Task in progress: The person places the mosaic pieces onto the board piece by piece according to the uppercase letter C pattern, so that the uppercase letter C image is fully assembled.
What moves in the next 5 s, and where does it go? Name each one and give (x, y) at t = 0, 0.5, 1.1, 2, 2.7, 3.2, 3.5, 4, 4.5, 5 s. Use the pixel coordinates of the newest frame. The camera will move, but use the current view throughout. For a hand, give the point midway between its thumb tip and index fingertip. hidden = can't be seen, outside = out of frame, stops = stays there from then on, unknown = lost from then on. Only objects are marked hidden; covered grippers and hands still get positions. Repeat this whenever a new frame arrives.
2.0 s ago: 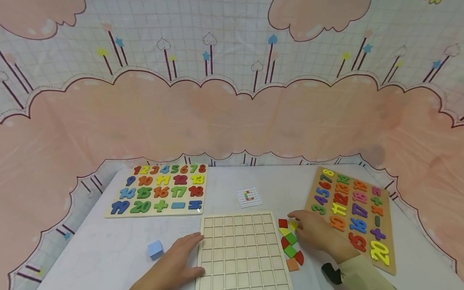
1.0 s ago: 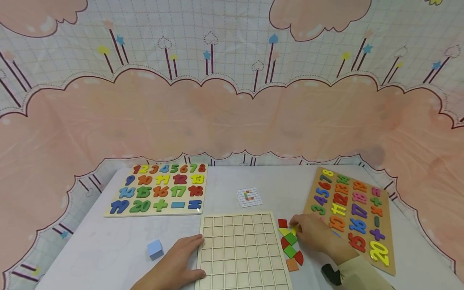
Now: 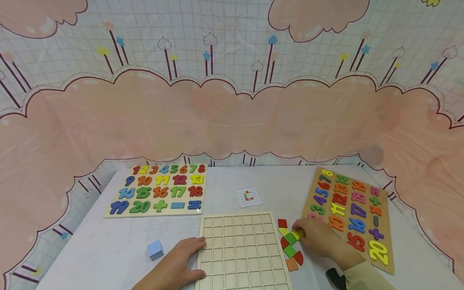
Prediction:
yellow quarter-circle tile: (297, 234) (297, 235) (297, 233) (279, 230) (264, 230) (253, 230) (250, 228) stops
right hand: (290, 235) (290, 235) (291, 233) (272, 230) (257, 230) (248, 231) (245, 229) (244, 229) (243, 229) (251, 226)

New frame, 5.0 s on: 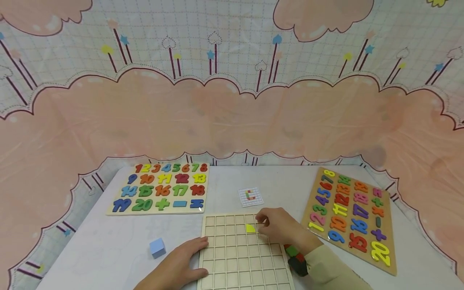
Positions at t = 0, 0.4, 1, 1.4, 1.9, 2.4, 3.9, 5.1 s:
red square tile: (285, 222) (285, 222) (285, 222) (284, 223) (284, 222) (284, 220) (249, 222) (240, 228)
right hand: (253, 226) (272, 221) (280, 221) (281, 221) (281, 222) (280, 221) (246, 222) (237, 227)

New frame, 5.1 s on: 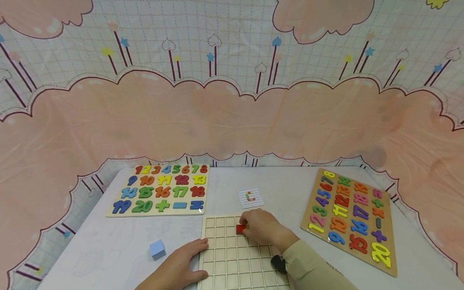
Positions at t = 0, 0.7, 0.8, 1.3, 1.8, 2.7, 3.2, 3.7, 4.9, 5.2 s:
right hand: (237, 228) (237, 228) (237, 228) (238, 228) (254, 220) (278, 226) (277, 230) (276, 228) stops

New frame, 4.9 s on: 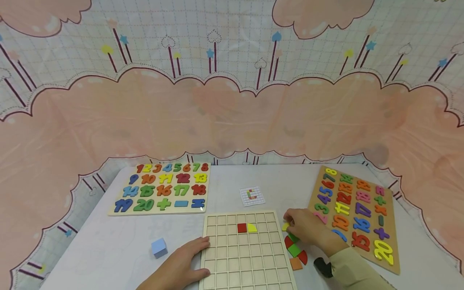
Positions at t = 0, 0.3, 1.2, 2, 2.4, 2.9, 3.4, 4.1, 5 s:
yellow quarter-circle tile: (285, 226) (285, 226) (284, 225) (280, 223) (270, 222) (257, 222) (251, 222) (240, 224) (231, 228)
right hand: (280, 225) (280, 224) (279, 224) (275, 221) (265, 221) (253, 221) (247, 220) (236, 222) (228, 226)

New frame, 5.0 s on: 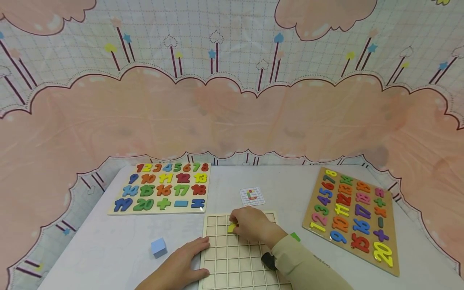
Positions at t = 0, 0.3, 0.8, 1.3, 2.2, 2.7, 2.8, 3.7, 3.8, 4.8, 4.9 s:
green square tile: (295, 237) (295, 237) (295, 237) (295, 237) (295, 237) (293, 237) (293, 237) (294, 238) (293, 237) (281, 231) (277, 232)
right hand: (228, 226) (228, 227) (229, 227) (245, 217) (278, 228) (286, 236) (286, 236) (290, 236) (290, 236) (277, 231) (274, 231)

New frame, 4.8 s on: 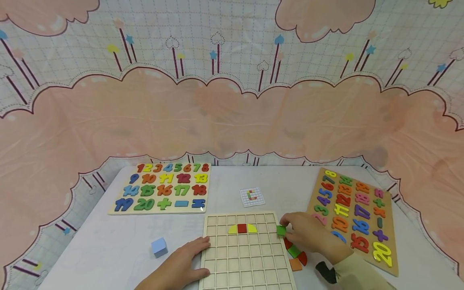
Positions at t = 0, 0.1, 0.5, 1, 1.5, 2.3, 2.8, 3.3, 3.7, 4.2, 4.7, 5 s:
green square tile: (281, 230) (278, 231) (267, 231) (254, 233) (246, 235) (237, 238) (235, 239) stops
right hand: (277, 231) (274, 231) (264, 232) (251, 234) (242, 235) (235, 236) (233, 237) (232, 238) (230, 237) (230, 237) (246, 230) (260, 226)

